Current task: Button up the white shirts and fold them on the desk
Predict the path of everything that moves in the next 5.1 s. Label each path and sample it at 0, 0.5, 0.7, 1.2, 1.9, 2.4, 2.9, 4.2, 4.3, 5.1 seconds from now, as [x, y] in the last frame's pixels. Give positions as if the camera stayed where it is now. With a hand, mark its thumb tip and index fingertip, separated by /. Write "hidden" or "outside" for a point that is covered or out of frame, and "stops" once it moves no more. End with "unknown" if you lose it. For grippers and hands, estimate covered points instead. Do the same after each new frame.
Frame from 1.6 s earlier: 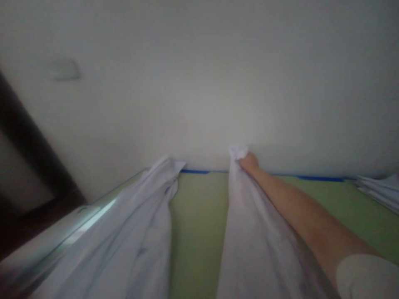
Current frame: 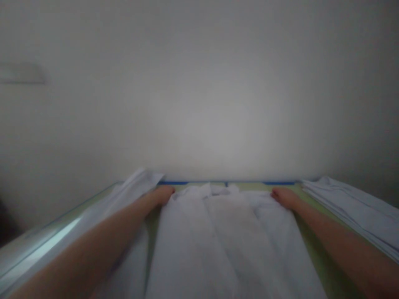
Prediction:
white collared shirt: [232, 245] [219, 242] [218, 236] [217, 236] [217, 246] [216, 245] [216, 245] [218, 250] [219, 252] [220, 257]
left hand: [174, 198]/[174, 197] [213, 196]/[214, 189] [211, 186]/[209, 189] [211, 187]/[209, 182] [212, 199]/[212, 198] [208, 193]/[209, 198] [212, 196]/[213, 198] [215, 200]/[214, 202] [215, 202]/[214, 203] [214, 205]/[218, 205]
right hand: [273, 195]/[274, 196] [231, 196]/[231, 186] [233, 190]/[232, 190] [230, 184]/[230, 182] [219, 202]/[225, 206] [212, 196]/[220, 199] [220, 195]/[218, 193] [218, 197]/[217, 202] [218, 198]/[216, 202] [218, 204]/[216, 204]

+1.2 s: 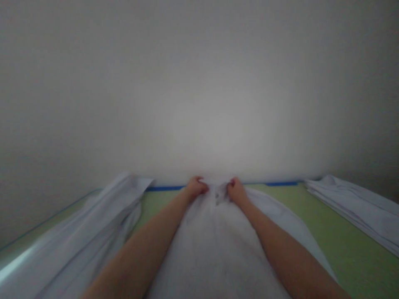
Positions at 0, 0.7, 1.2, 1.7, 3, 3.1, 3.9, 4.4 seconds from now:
white collared shirt: [218, 245] [220, 259] [218, 258] [219, 258] [222, 264] [223, 267] [225, 273] [226, 275]
left hand: [209, 190]/[205, 183] [211, 205]/[211, 203] [206, 197]/[207, 202] [211, 200]/[211, 202] [215, 205]/[214, 207] [215, 207]/[213, 208] [214, 211]/[218, 210] [216, 206]/[219, 210]
right hand: [229, 184]/[229, 182] [219, 207]/[225, 210] [210, 200]/[219, 203] [220, 198]/[217, 196] [218, 201]/[217, 206] [218, 202]/[216, 207] [219, 210]/[216, 210] [218, 208]/[216, 207]

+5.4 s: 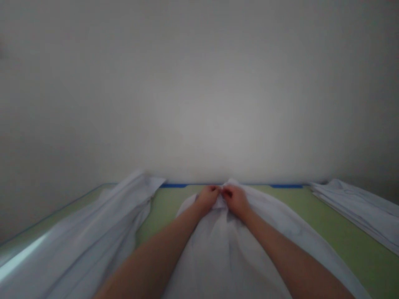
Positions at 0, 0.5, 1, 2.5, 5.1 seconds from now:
white collared shirt: [227, 247] [227, 249] [228, 253] [231, 263] [234, 272]
right hand: [223, 193]/[222, 195] [222, 195]/[220, 193] [226, 196]/[222, 193] [226, 199]/[223, 199] [235, 206]/[235, 210]

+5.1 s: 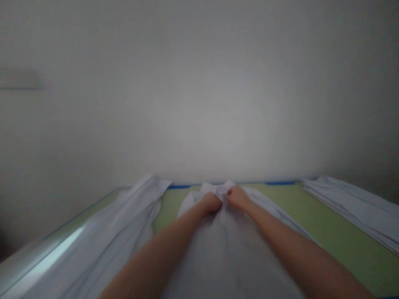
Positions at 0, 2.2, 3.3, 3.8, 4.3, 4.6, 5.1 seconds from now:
white collared shirt: [228, 245] [227, 233] stops

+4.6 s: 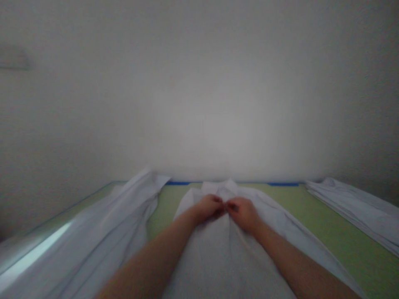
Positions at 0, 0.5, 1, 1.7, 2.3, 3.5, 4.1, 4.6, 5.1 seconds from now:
right hand: [227, 208]/[226, 209] [229, 207]/[226, 207] [227, 206]/[226, 206] [229, 207]/[228, 206] [232, 204]/[230, 202] [235, 229]/[228, 206] [234, 214]/[229, 214] [239, 223]/[236, 223] [227, 217]/[236, 222]

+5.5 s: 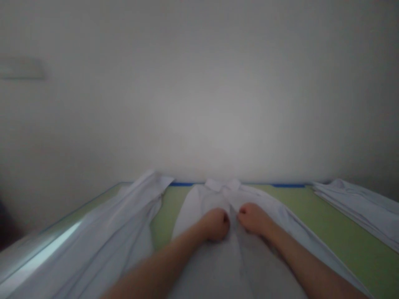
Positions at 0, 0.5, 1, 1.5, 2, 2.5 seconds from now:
right hand: [240, 217]/[243, 224] [239, 214]/[240, 220] [235, 219]/[236, 224] [235, 223]/[234, 229] [235, 223]/[232, 228] [233, 223]/[233, 224]

